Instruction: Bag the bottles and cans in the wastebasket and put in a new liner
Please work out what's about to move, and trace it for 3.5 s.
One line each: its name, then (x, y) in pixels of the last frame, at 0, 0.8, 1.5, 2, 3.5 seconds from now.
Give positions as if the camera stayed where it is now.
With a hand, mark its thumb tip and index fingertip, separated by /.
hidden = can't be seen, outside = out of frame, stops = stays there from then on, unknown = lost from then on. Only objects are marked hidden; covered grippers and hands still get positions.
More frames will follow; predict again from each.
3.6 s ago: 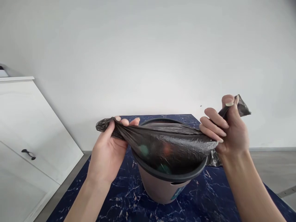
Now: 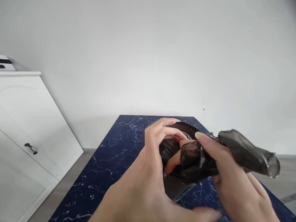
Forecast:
black trash bag filled with bottles and cans: (194, 157) (182, 157) (188, 154) (184, 157) (181, 147)
left hand: (210, 212)/(174, 124) (168, 151)/(178, 137) (168, 133)/(175, 132) (171, 133)/(170, 148) (175, 131)/(171, 144)
right hand: (201, 174)/(195, 143) (201, 164)/(181, 174) (208, 144)/(187, 145) (204, 155)/(182, 150) (171, 153)/(175, 148)

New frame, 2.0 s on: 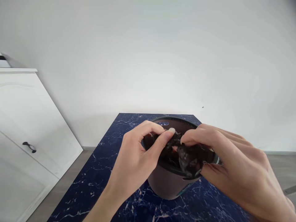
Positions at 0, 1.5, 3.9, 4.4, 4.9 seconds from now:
black trash bag filled with bottles and cans: (185, 154) (183, 144) hidden outside (270, 209)
brown plastic wastebasket: (171, 173) (171, 173) (163, 151) (160, 148) (159, 147)
left hand: (173, 130)/(171, 145) (176, 127)/(173, 141) (141, 127)/(146, 121) (139, 127)/(144, 120) (139, 126)/(144, 121)
right hand: (205, 151)/(183, 146) (172, 150)/(176, 145) unknown

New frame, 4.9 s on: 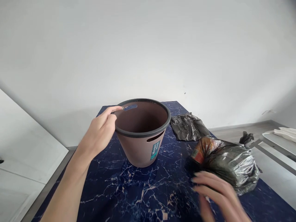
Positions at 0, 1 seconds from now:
left hand: (115, 115)/(123, 110) (111, 112)/(115, 103)
right hand: (202, 200)/(198, 190) (168, 135)/(177, 127)

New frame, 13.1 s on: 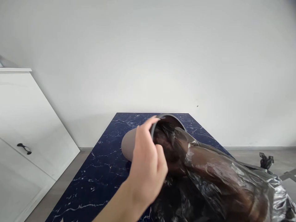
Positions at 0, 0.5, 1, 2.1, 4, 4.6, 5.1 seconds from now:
brown plastic wastebasket: (134, 143) (143, 147) (134, 126) hidden (157, 155) (156, 156) (165, 136)
empty black bin liner: hidden hidden hidden (183, 142) (158, 143) (156, 138) (167, 122)
left hand: (154, 143)/(158, 120) (162, 156)/(174, 132) (122, 127)/(119, 110) (159, 143)/(178, 134) (135, 128)/(128, 123) (140, 165)/(147, 142) (139, 157)/(134, 138)

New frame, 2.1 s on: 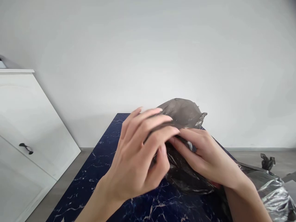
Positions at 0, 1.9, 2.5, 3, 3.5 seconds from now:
brown plastic wastebasket: hidden (157, 156) (156, 156) (165, 136) (196, 134)
empty black bin liner: (183, 142) (158, 144) (156, 138) (166, 123) (199, 118)
left hand: (159, 143)/(178, 134) (135, 128)/(129, 123) (140, 165)/(147, 142) (139, 158)/(134, 138) (139, 157)/(136, 139)
right hand: (170, 140)/(160, 141) (179, 113)/(167, 119) (157, 154)/(156, 144) (173, 128)/(168, 122) (198, 119)/(195, 114)

